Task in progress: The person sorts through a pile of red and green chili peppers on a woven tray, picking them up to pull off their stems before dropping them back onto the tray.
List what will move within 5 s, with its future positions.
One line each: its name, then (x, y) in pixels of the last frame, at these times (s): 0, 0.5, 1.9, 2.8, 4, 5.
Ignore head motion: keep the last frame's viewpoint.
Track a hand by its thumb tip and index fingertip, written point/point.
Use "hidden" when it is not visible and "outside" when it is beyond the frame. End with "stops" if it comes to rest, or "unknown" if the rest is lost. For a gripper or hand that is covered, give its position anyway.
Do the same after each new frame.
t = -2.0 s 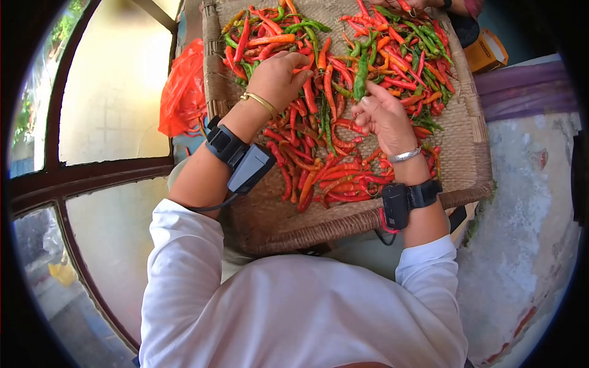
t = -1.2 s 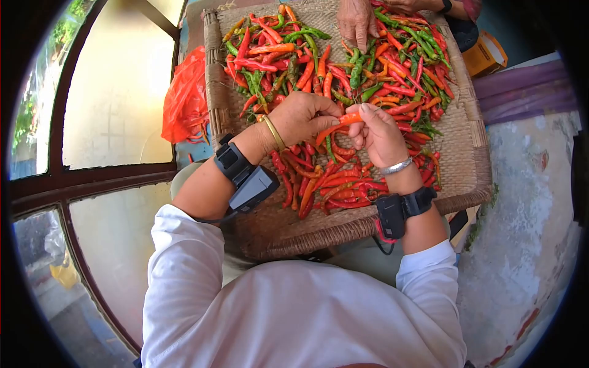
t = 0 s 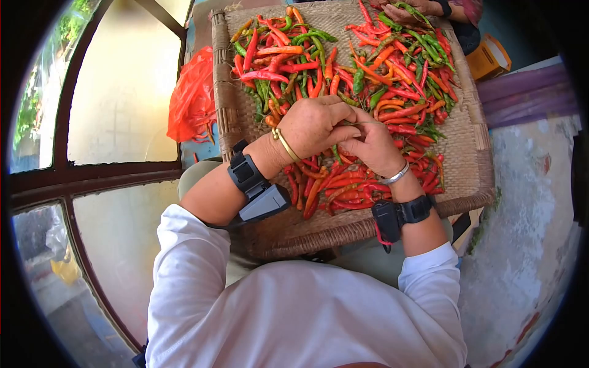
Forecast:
smooth red-orange chili: hidden hidden hidden hidden (346, 126) (394, 47)
left hand: (353, 132)/(348, 119) (314, 116)/(310, 104) (332, 114)/(338, 100) (345, 117)/(344, 108) (341, 134)/(344, 121) (332, 106)/(338, 103)
right hand: (341, 134)/(337, 113) (380, 101)/(376, 110) (388, 95)/(379, 93) (352, 128)/(354, 133) (385, 99)/(378, 89) (439, 84)/(429, 74)

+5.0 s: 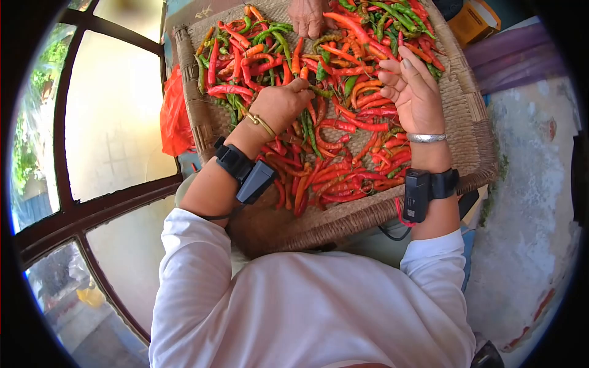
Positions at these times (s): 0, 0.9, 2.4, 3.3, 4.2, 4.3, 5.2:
small green chili: hidden hidden hidden hidden (329, 108) (323, 93) hidden
left hand: (300, 102)/(308, 97) (301, 106)/(311, 99) (305, 121)/(319, 112) (309, 123)/(318, 114) (327, 118)/(333, 107) (326, 110)/(329, 100) (313, 138)/(321, 126)
right hand: (409, 59)/(398, 48) (336, 116)/(334, 108) (345, 99)/(339, 94) (376, 75)/(360, 74) (345, 100)/(342, 92) (337, 108)/(333, 96) (363, 83)/(365, 70)

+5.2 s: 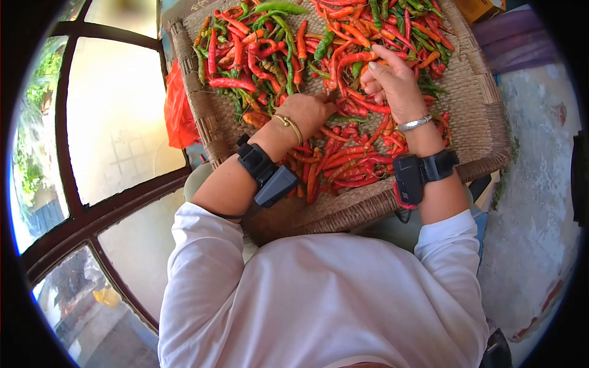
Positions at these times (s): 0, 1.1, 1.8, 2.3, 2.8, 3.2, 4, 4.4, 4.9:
wrinkled red chili: hidden hidden hidden hidden (328, 106) (345, 90) hidden hidden hidden
short light green chili: hidden (259, 75) (259, 75) (259, 75) (259, 75) (259, 75) hidden hidden (317, 102)
left hand: (322, 123)/(330, 110) (327, 105)/(335, 89) (307, 95)/(314, 84) (305, 96)/(304, 89) (318, 111)/(325, 109) (325, 114)/(330, 102) (273, 72)/(265, 51) (265, 70)/(265, 61) (313, 80)/(311, 72)
right hand: (371, 64)/(373, 51) (365, 69)/(361, 62) (344, 94)/(342, 86) (346, 92)/(344, 85) (329, 119)/(326, 106) (349, 85)/(341, 88) (364, 68)/(354, 63) (336, 104)/(329, 100) (331, 107)/(327, 95)

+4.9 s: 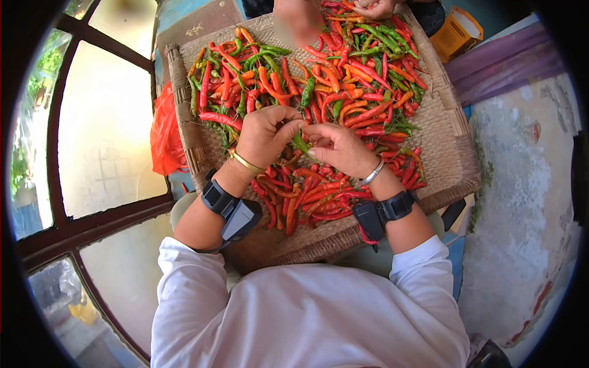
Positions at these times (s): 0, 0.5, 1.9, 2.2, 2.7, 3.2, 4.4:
short light green chili: (300, 143) (347, 83) (339, 81) stops
plump curved orange chili: (268, 85) (268, 85) (308, 148) (317, 130) hidden hidden hidden
long bright green chili: hidden hidden (281, 147) (281, 147) (281, 147) (281, 147) (299, 153)
left hand: (297, 122)/(295, 115) (266, 89)/(271, 91) (308, 154)/(309, 140) (282, 148)/(280, 136) (272, 157)/(268, 150) (297, 159)/(297, 155) (295, 153)/(293, 139)
right hand: (311, 147)/(308, 135) (355, 99)/(350, 85) (325, 136)/(319, 145) (348, 113)/(334, 122) (312, 143)/(305, 136) (305, 161)/(304, 157) (304, 154)/(305, 145)

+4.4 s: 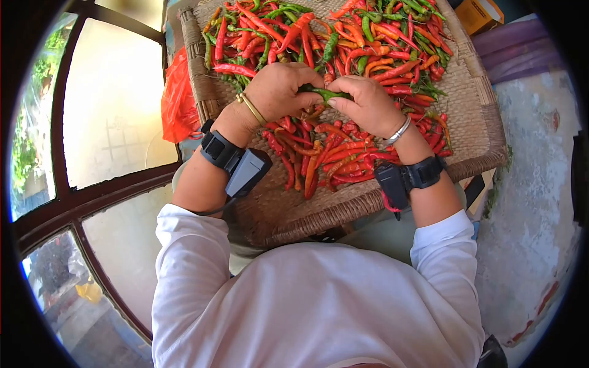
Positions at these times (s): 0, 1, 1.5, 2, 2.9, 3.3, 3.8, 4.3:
long bright green chili: (327, 94) (342, 24) stops
curved olive green chili: hidden (327, 97) (378, 26) (380, 17) (380, 17) (380, 17) (380, 17) hidden
thick wrinkled red chili: (294, 30) (294, 30) (294, 30) (301, 31) (354, 70) hidden hidden hidden
tapered orange-red chili: hidden hidden hidden hidden hidden (280, 33) (306, 52) (332, 76)
left hand: (320, 100)/(318, 85) (313, 101)/(320, 91) (284, 55)/(283, 38) (285, 51)/(280, 44) (311, 95)/(307, 86) (271, 51)/(259, 41) (287, 72)/(287, 57) (322, 101)/(318, 96)
right hand: (330, 101)/(331, 94) (333, 105)/(335, 93) (388, 44)/(377, 37) (352, 70)/(346, 66) (389, 50)/(375, 53) (388, 53)/(377, 54) (354, 72)/(344, 69) (335, 87)/(331, 89)

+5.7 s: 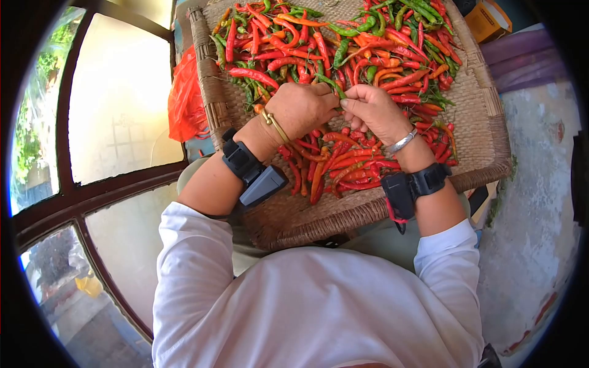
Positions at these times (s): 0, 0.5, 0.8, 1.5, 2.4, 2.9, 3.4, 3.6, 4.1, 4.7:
long glossy red chili: (253, 75) (282, 73) (307, 72) (364, 81) (392, 62) (392, 62) (392, 62) (392, 62) (392, 62) hidden
plump red chili: hidden hidden hidden hidden (329, 86) (359, 82) hidden hidden hidden hidden
brownish green chili: hidden hidden hidden hidden hidden hidden hidden hidden (334, 98) (378, 30)
left hand: (333, 113)/(331, 104) (263, 80)/(265, 77) (298, 79)/(297, 69) (338, 125)/(337, 115) (323, 98)/(317, 88) (326, 113)/(325, 101) (299, 102)/(310, 89) (311, 111)/(325, 89) (330, 103)/(333, 89) (287, 76)/(282, 65)
right hand: (341, 100)/(341, 104) (386, 63)/(377, 61) (335, 107)/(333, 92) (365, 77)/(357, 90) (337, 108)/(336, 86) (361, 77)/(352, 90) (377, 66)/(368, 66) (356, 80)/(347, 80) (337, 109)/(339, 96) (406, 52)/(400, 35)

